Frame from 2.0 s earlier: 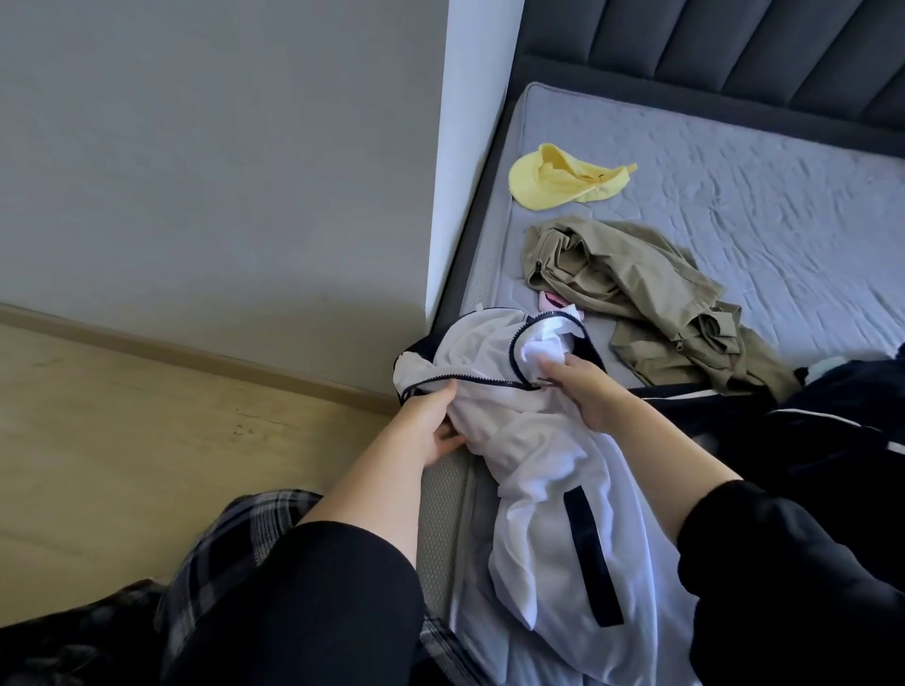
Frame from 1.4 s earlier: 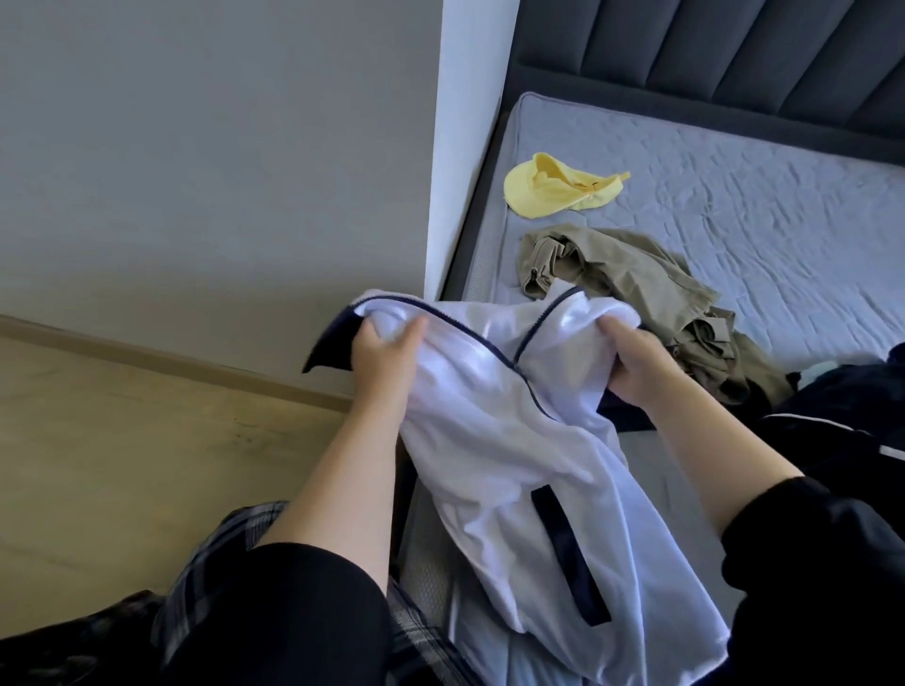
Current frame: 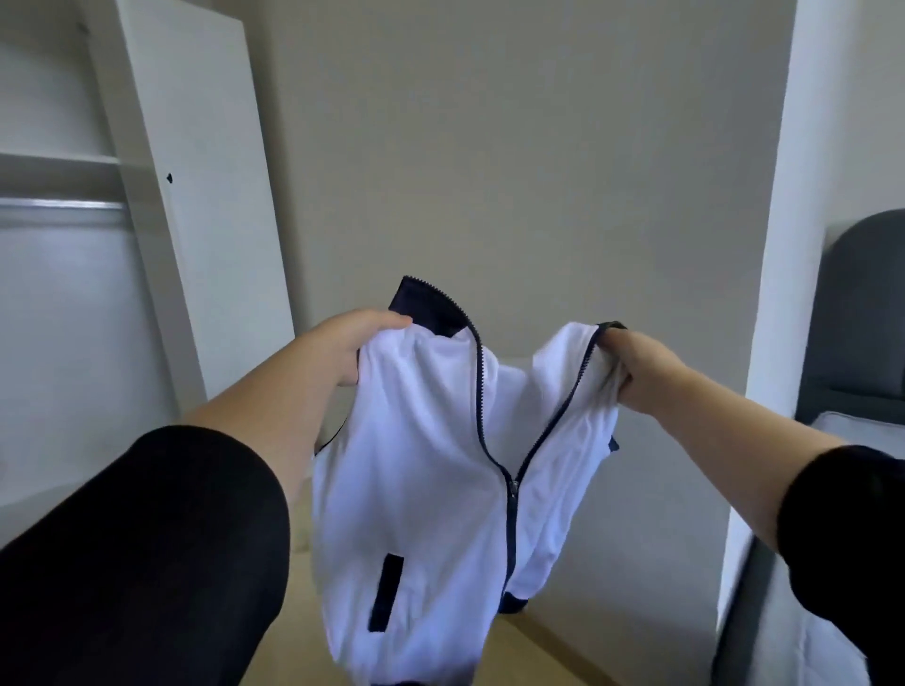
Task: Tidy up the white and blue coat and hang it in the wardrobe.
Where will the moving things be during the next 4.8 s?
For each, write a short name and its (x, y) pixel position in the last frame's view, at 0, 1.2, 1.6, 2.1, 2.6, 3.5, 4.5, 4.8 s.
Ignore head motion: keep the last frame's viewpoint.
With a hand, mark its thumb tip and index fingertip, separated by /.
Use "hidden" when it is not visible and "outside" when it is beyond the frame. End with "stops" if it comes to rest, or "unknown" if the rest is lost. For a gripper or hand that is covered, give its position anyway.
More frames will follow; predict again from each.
white and navy zip jacket: (460, 481) (533, 546) (570, 527) (888, 324) outside outside outside outside
left hand: (412, 328)/(419, 340) (420, 382)/(417, 388) (534, 344)/(531, 299) outside (866, 208)/(877, 185) (850, 480)/(851, 468) (612, 629)/(617, 626) outside
right hand: (584, 342)/(581, 346) (627, 352)/(614, 356) (679, 345)/(643, 308) outside outside outside outside outside

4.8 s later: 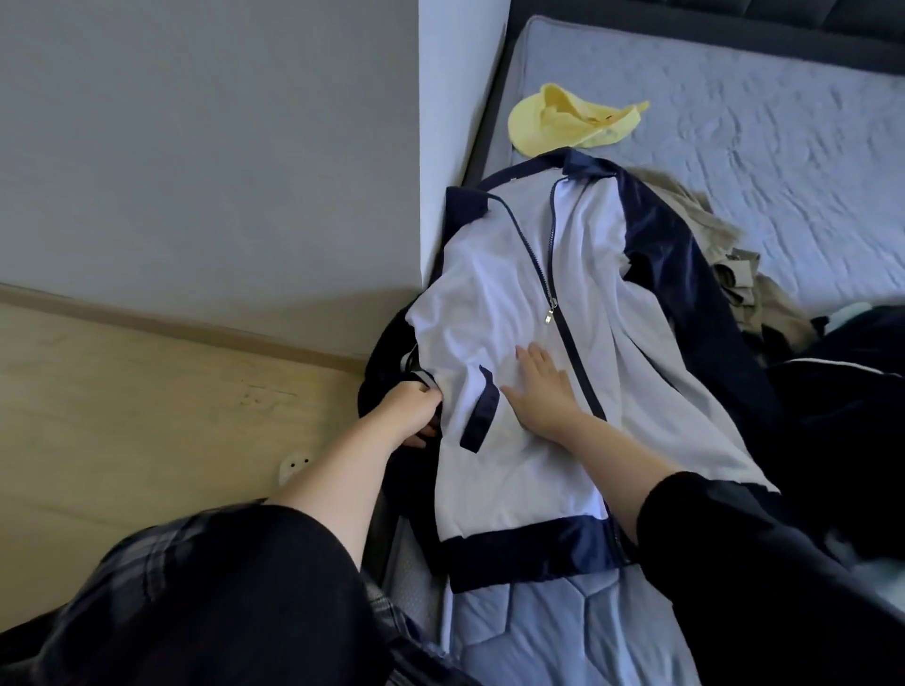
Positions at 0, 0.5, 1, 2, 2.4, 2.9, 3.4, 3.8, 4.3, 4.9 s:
white and navy zip jacket: (566, 354) (570, 355) (576, 351) (563, 358) (575, 396) (559, 380) (557, 374) (555, 381) (558, 398) (554, 384)
left hand: (437, 392)/(444, 408) (431, 471)/(409, 447) (404, 441)/(392, 447) (539, 557)/(573, 485) (575, 497)/(560, 516) (587, 451)/(579, 395) (579, 436)/(575, 383) (558, 430)/(548, 380) (522, 531)/(529, 461) (497, 430)/(499, 387)
right hand: (505, 383)/(521, 345) (509, 583)/(479, 457) (576, 468)/(567, 474) (620, 561)/(602, 477) (623, 570)/(614, 545) (744, 418)/(748, 424) (849, 297)/outside (631, 431)/(633, 386) (603, 377)/(617, 344) (562, 427)/(592, 395)

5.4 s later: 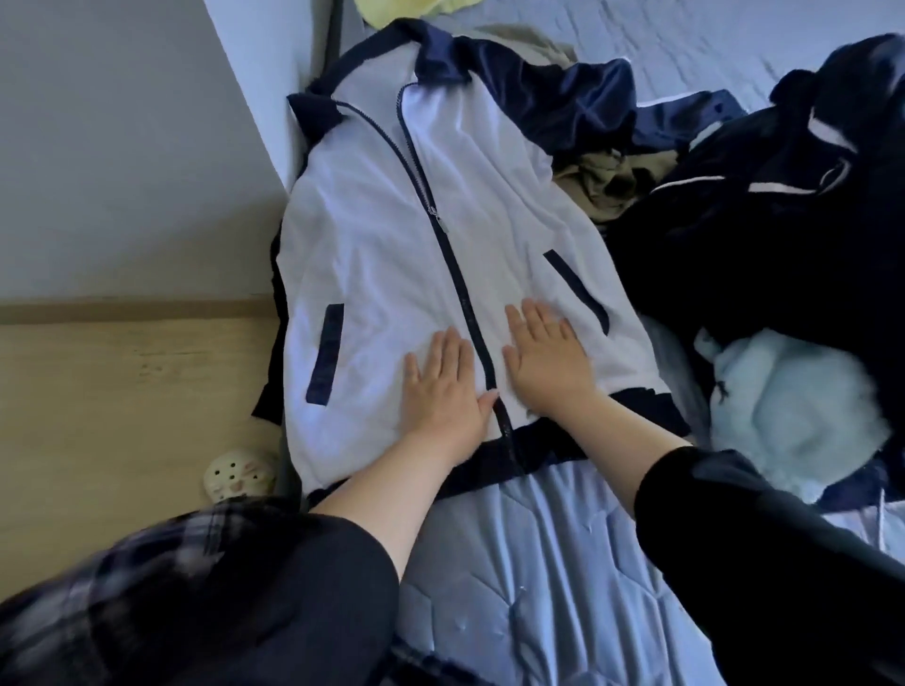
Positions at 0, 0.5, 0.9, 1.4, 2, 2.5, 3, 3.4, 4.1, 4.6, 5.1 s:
pale pink wire hanger: hidden outside outside (900, 525) outside (889, 522) (889, 579) (800, 570) (520, 188) (564, 112) (530, 219)
left hand: (488, 382)/(463, 333) (560, 465)/(568, 409) (662, 514)/(668, 461) (627, 463)/(643, 456) (628, 471)/(636, 477) (672, 486)/(671, 499) (656, 504)/(661, 503) (590, 447)/(606, 475) (335, 344)/(357, 344) (384, 288)/(405, 288) (367, 303)/(380, 280)
right hand: (508, 343)/(514, 302) (634, 466)/(618, 417) (849, 506)/(860, 490) (743, 517)/(738, 518) (729, 529)/(748, 551) (785, 531)/(771, 521) (735, 499)/(722, 503) (694, 478)/(674, 478) (510, 241)/(486, 219) (505, 121)/(483, 101) (509, 260)/(509, 264)

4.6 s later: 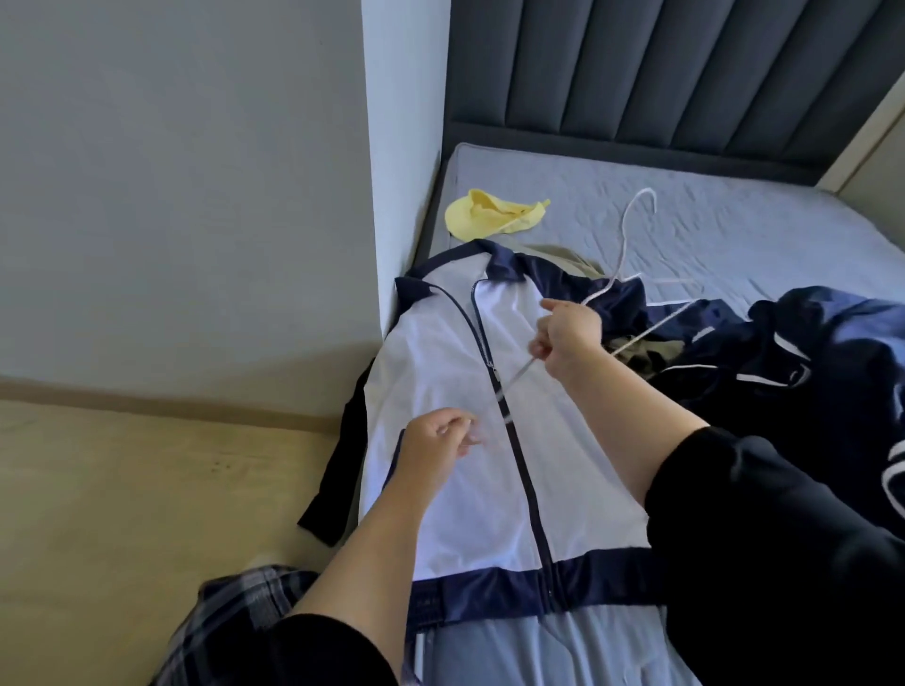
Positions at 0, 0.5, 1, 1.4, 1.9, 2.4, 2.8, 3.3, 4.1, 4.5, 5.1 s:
white and navy zip jacket: (509, 424) (509, 424) (509, 424) (504, 406) (515, 417) (519, 460) (507, 461) (506, 463) (484, 459) (489, 467) (488, 474)
pale pink wire hanger: (594, 318) (562, 376) (565, 378) (561, 378) (576, 330) (552, 376) (502, 362) (525, 350) (491, 366) (437, 346) (405, 347)
left hand: (458, 420)/(474, 422) (432, 431)/(443, 413) (442, 335)/(440, 303) (443, 304)/(452, 305) (408, 341)/(414, 333) (333, 400)/(343, 408) (280, 405)/(299, 405) (277, 397)/(290, 398) (441, 424)/(450, 444) (389, 371)/(356, 324) (348, 368)/(347, 385)
right hand: (554, 319)/(539, 305) (547, 409)/(547, 413) (543, 413)/(539, 419) (541, 415)/(538, 416) (581, 370)/(571, 385) (605, 352)/(583, 334) (560, 341)/(538, 331) (585, 334)/(564, 325) (505, 350)/(486, 352) (483, 326)/(464, 340) (519, 386)/(541, 361)

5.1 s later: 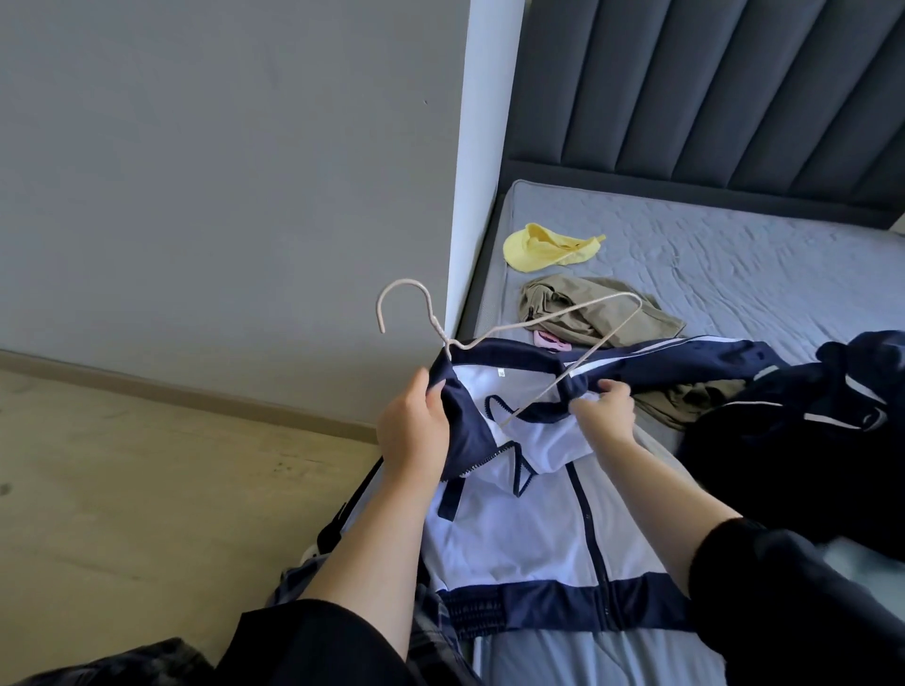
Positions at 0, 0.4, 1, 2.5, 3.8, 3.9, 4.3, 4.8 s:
white and navy zip jacket: (552, 488) (549, 483) (569, 488) (337, 229) (88, 339) (67, 347) (17, 377) (70, 341)
pale pink wire hanger: (488, 361) (474, 368) (463, 391) outside outside outside outside outside
left hand: (429, 378)/(427, 393) (414, 381)/(416, 392) (400, 407)/(408, 414) outside outside outside outside outside
right hand: (580, 408)/(601, 387) (576, 385)/(581, 380) (645, 338)/(624, 330) outside outside outside outside outside

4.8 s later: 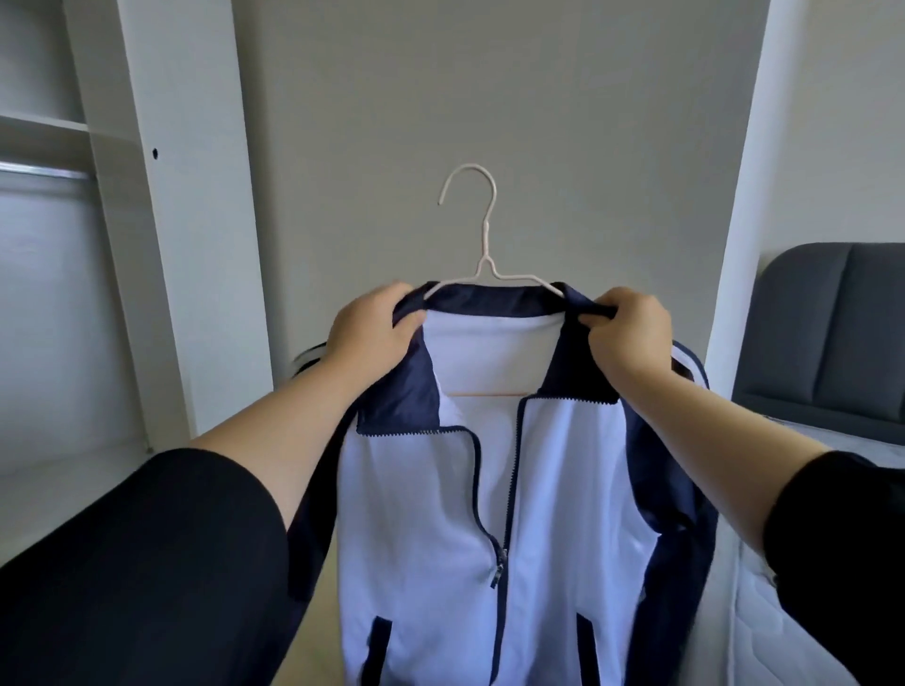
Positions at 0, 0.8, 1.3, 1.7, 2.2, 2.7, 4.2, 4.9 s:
white and navy zip jacket: (495, 495) (527, 496) (555, 492) (581, 497) (530, 519) (546, 528) outside outside
pale pink wire hanger: (488, 297) (527, 304) (570, 291) (571, 293) (574, 324) (553, 332) outside outside
left hand: (418, 308)/(412, 306) (439, 320)/(424, 333) (476, 330)/(489, 288) (494, 321)/(477, 328) (491, 328)/(482, 338) (471, 345)/(464, 350) (890, 324)/(865, 341) (784, 582)/(772, 556)
right hand: (594, 317)/(588, 315) (602, 317)/(610, 303) (668, 293)/(661, 306) (669, 295)/(659, 297) (618, 329)/(623, 334) (659, 343)/(675, 367) outside outside

